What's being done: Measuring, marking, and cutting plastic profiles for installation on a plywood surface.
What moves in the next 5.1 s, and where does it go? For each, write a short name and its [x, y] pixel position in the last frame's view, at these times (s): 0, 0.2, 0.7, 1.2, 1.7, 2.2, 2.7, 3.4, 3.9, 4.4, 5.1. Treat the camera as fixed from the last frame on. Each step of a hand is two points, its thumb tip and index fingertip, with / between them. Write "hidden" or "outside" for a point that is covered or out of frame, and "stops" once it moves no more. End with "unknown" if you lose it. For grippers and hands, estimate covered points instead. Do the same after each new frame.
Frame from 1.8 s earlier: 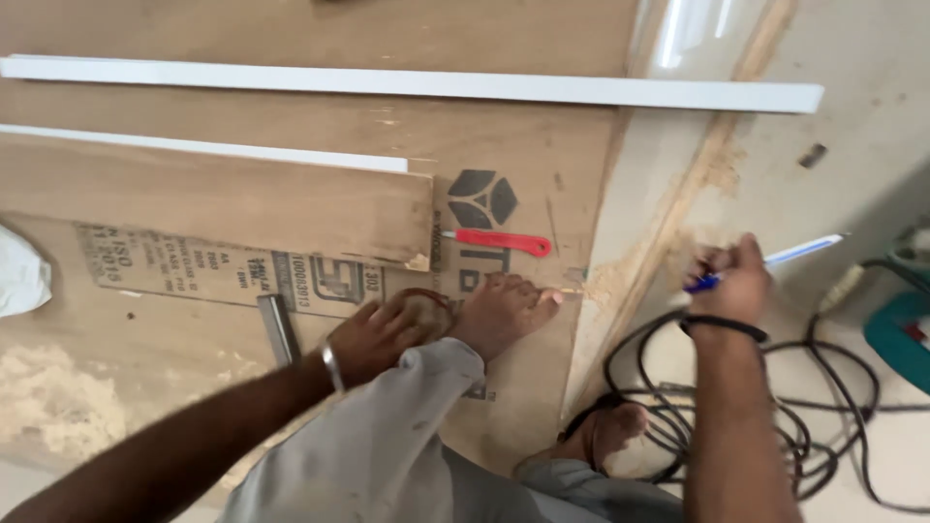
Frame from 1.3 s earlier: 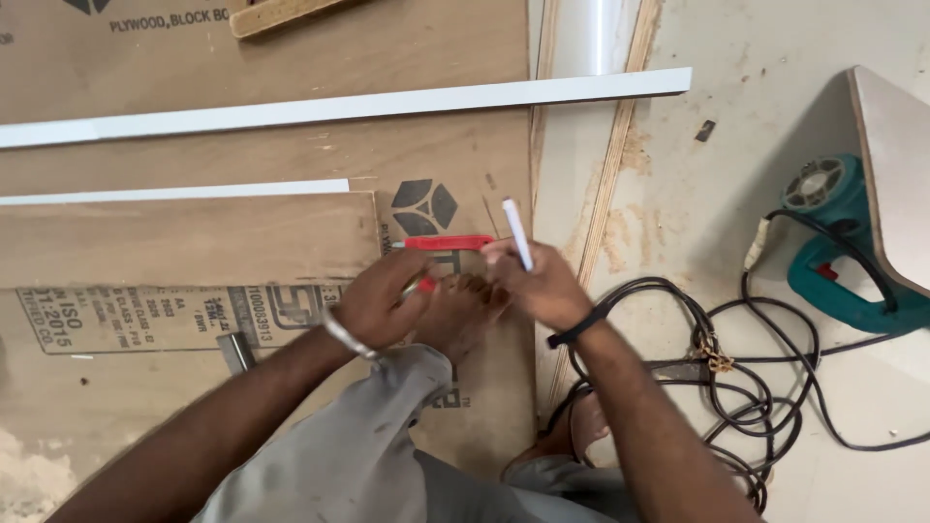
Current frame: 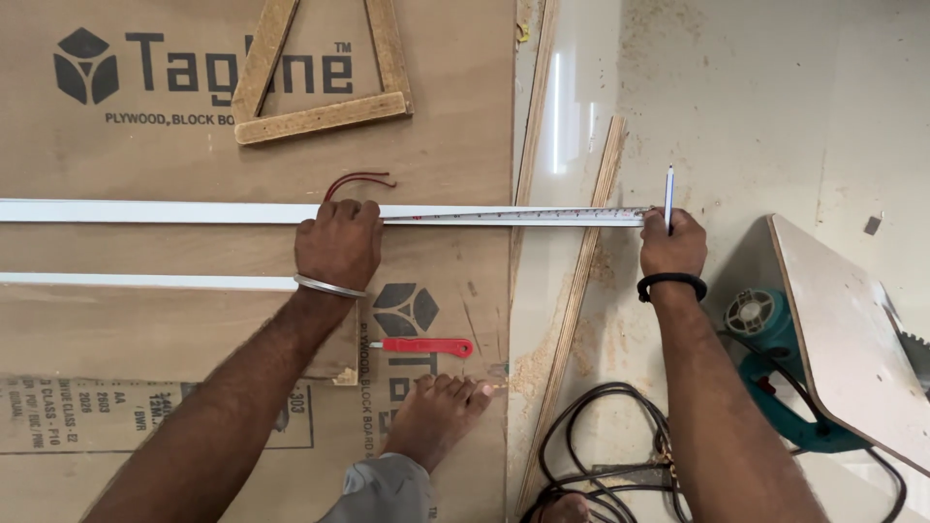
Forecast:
long white plastic profiles (stacked): [291, 212] [300, 209] [282, 209] [262, 203] [261, 197] [267, 193] [268, 193] [270, 192] [327, 249] stops
blue and white pen: [668, 200] [664, 201] [659, 237] [583, 250] [581, 238] [581, 230] [582, 226] [611, 236] [512, 408] [437, 490] hidden
small tape measure with red strap: [353, 218] [354, 214] [342, 212] [337, 209] [338, 205] [339, 203] [341, 203] [344, 206] [337, 323] hidden hidden
wooden triangle square: [323, 65] [323, 65] [323, 65] [323, 65] [323, 65] [323, 65] [323, 65] [323, 65] [323, 65] [323, 65] [343, 32]
left hand: [379, 223]/[368, 216] [371, 219]/[367, 217] [367, 221]/[362, 221] [362, 221]/[357, 219] [365, 218]/[361, 215] [366, 215]/[362, 213] [367, 215]/[363, 213] [371, 215]/[365, 215] [359, 330]/[357, 314] [470, 415]/[483, 392] [366, 139]/[365, 98]
right hand: [653, 213]/[648, 217] [651, 212]/[649, 213] [664, 236]/[670, 206] [550, 232]/[540, 220] [539, 228]/[534, 221] [540, 222]/[534, 217] [540, 221]/[534, 217] [557, 227]/[546, 225] [515, 453]/[528, 450] outside/[482, 520] [638, 268]/[651, 262]

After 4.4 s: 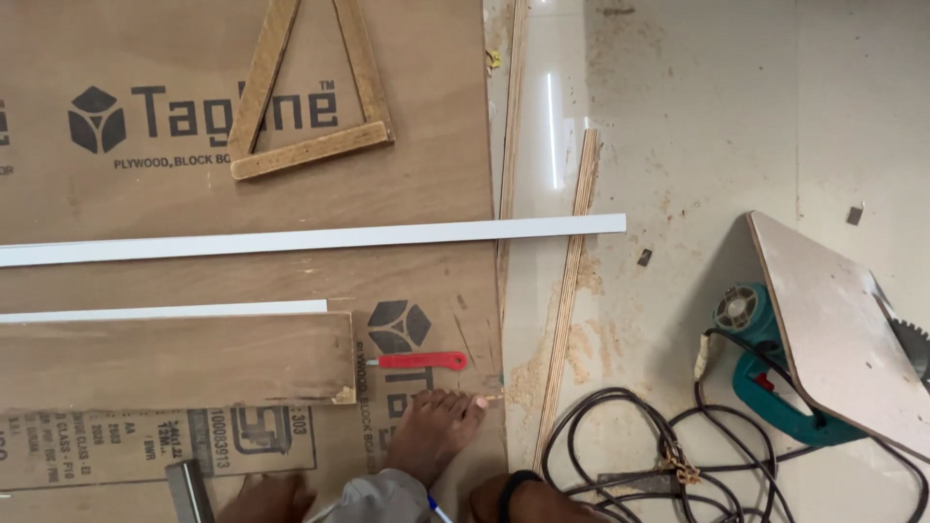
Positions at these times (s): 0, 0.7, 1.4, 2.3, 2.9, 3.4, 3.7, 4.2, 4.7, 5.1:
long white plastic profiles (stacked): [305, 240] [305, 240] [423, 206] [461, 205] [467, 201] [466, 197] [430, 206] [637, 202] [572, 201] [432, 197]
wooden triangle square: [311, 84] [329, 74] [489, 163] [499, 161] [501, 154] [502, 153] [506, 154] [512, 149] [518, 144] [503, 155]
left hand: [464, 421]/[475, 398] [354, 165]/[352, 130] [474, 258]/[495, 227] [492, 249]/[503, 219] [494, 247]/[505, 218] [494, 251]/[505, 217] [496, 249]/[509, 210] unknown
right hand: outside [611, 268]/[623, 262] [631, 215]/[651, 214] [631, 215]/[656, 214] [633, 213]/[661, 211] [633, 214]/[663, 211] [635, 215]/[658, 215] [622, 206]/[653, 200] [638, 210]/[664, 209] [655, 205]/[681, 201]

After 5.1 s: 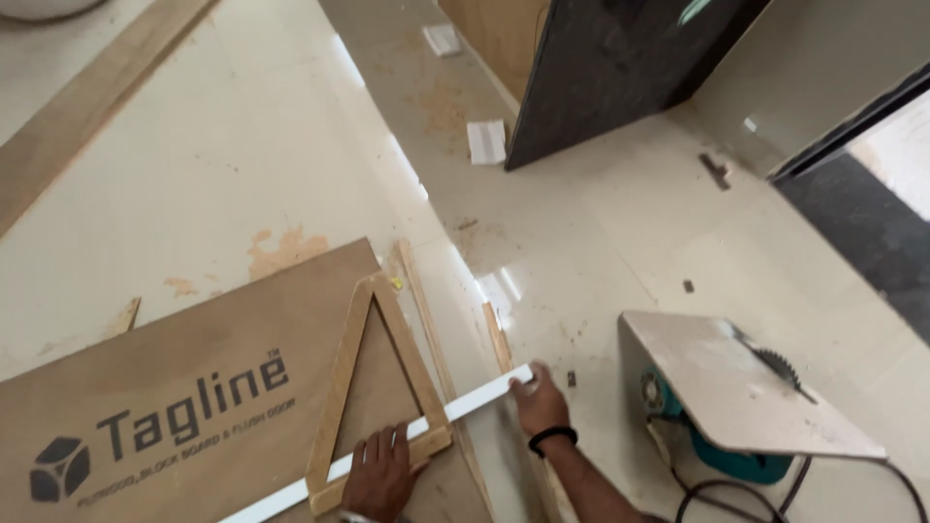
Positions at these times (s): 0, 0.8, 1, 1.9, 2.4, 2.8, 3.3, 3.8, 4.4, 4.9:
long white plastic profiles (stacked): [298, 493] outside outside outside outside outside outside outside outside outside
wooden triangle square: [378, 400] [365, 403] [357, 417] [353, 420] [354, 422] [356, 423] [362, 425] [362, 423] [353, 426] [347, 411]
teal circular saw with board base: [727, 395] [718, 406] [691, 415] [480, 486] [460, 499] [441, 497] [429, 489] [393, 465] [613, 368] [685, 410]
left hand: [425, 460]/[401, 420] [411, 480]/[384, 441] [396, 491]/[369, 454] [395, 501]/[363, 465] [394, 505]/[364, 469] [392, 515]/[363, 473] [397, 517]/[369, 476] [397, 516]/[368, 476] [396, 513]/[366, 473] [406, 487]/[377, 441]
right hand: [517, 378]/[535, 365] [735, 479]/[698, 476] unknown

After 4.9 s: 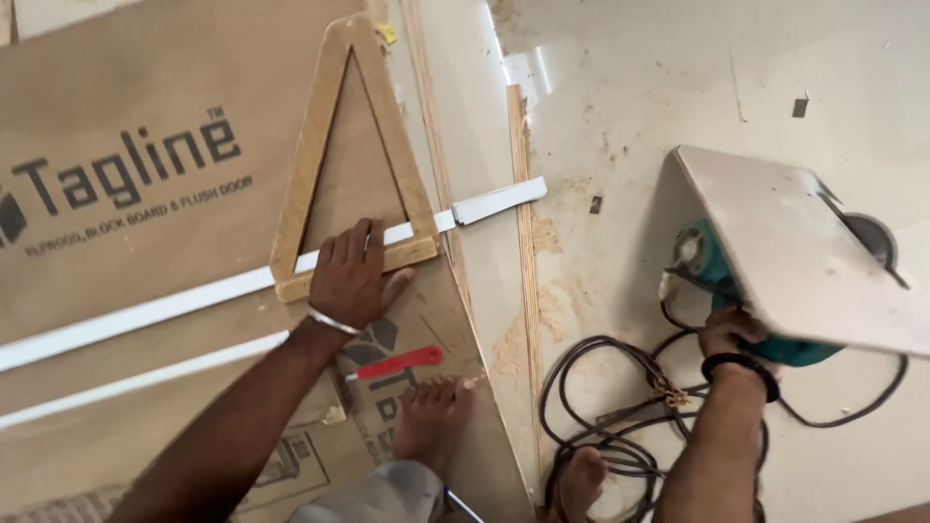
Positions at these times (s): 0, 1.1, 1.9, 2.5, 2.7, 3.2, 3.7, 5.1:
long white plastic profiles (stacked): [247, 282] [189, 296] stops
blue and white pen: [464, 506] [464, 506] [464, 506] [464, 506] [464, 506] [464, 506] [464, 506] [441, 506]
teal circular saw with board base: [777, 261] [756, 248] stops
short white profile offcut: [498, 200] [539, 203] [492, 376] [243, 447] [202, 521] outside outside outside
left hand: [412, 275]/[382, 223] [521, 205]/[515, 198] [530, 381]/[521, 382] [253, 483]/[232, 456] outside [410, 421]/[415, 394] [414, 410]/[408, 396] [407, 426]/[413, 405]
right hand: [777, 317]/[761, 302] [691, 395]/[671, 391] [539, 321]/[537, 288] [377, 415]/[374, 358] [394, 405]/[390, 360] [417, 374]/[415, 334] [421, 365]/[422, 327] outside

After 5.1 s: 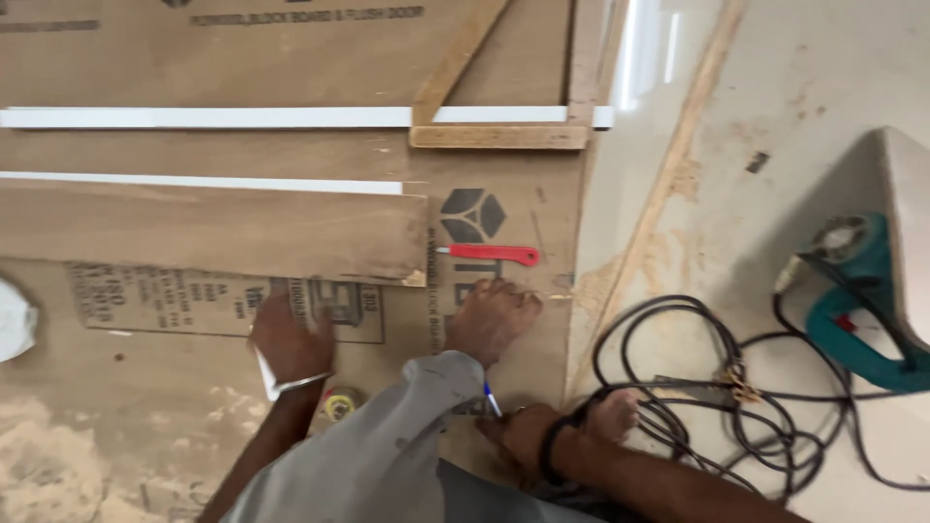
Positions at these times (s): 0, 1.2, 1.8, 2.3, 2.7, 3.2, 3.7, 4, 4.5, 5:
blue and white pen: [493, 402] [558, 350] [583, 309] [590, 313] [581, 272] [626, 317] [624, 322] [626, 317] [661, 279] [621, 251]
small tape measure with red strap: [340, 405] [340, 405] [337, 410] [323, 414] [352, 364] [438, 165] [452, 128] [401, 61] [495, 149] [517, 250]
wooden triangle square: [520, 70] [520, 70] [520, 70] [520, 70] [520, 70] [524, 67] [540, 63] [519, 37] outside outside
left hand: [522, 315]/[532, 298] [506, 251]/[506, 233] [521, 317]/[533, 294] [508, 301]/[519, 271] [478, 297]/[482, 285] [473, 184]/[478, 154] [484, 154]/[482, 141] [440, 103]/[441, 76] [519, 154]/[521, 101] [552, 256]/[566, 202]
right hand: [517, 465]/[490, 425] [579, 382]/[575, 347] [599, 327]/[583, 311] [592, 302]/[600, 304] [587, 266]/[600, 268] [644, 306]/[652, 308] [647, 314]/[648, 317] [650, 309]/[650, 312] [649, 281]/[642, 291] [601, 258]/[605, 237]

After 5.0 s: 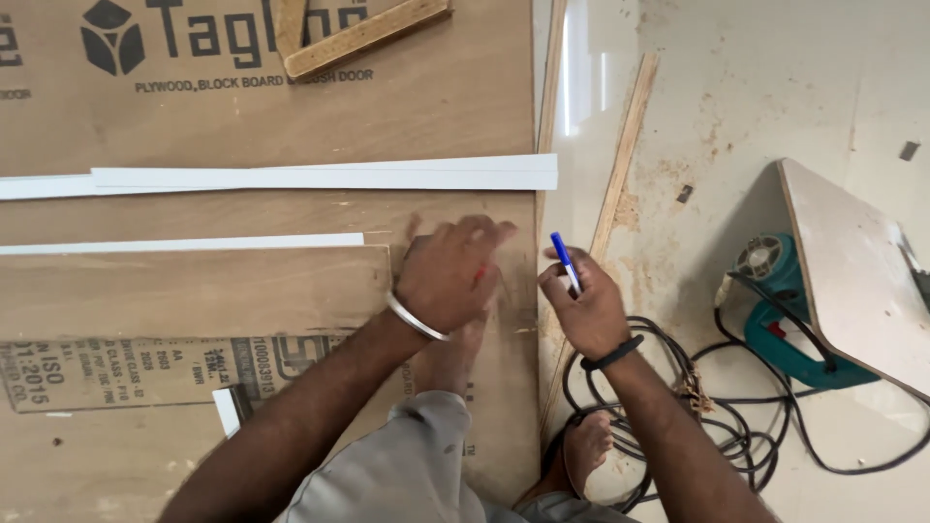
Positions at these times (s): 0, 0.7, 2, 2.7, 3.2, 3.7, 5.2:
long white plastic profiles (stacked): [276, 177] [275, 160] [304, 162] [304, 161] [305, 162] [311, 164] [346, 158]
blue and white pen: [567, 264] [548, 169] [577, 169] [568, 167] [581, 163] [594, 143] [662, 157]
small tape measure with red strap: [468, 270] [313, 163] [300, 161] [306, 157] [306, 155] [310, 156] [358, 142]
left hand: [499, 275]/[508, 224] [345, 167]/[343, 147] [349, 174]/[338, 152] [358, 176]/[346, 149] [360, 177]/[345, 158] [359, 178]/[352, 156] [412, 186]/[409, 131]
right hand: [545, 274]/[548, 254] [561, 180]/[562, 145] [559, 171]/[569, 152] [556, 174]/[564, 164] [562, 167]/[571, 153] [568, 151]/[563, 160] [633, 156]/[645, 153]

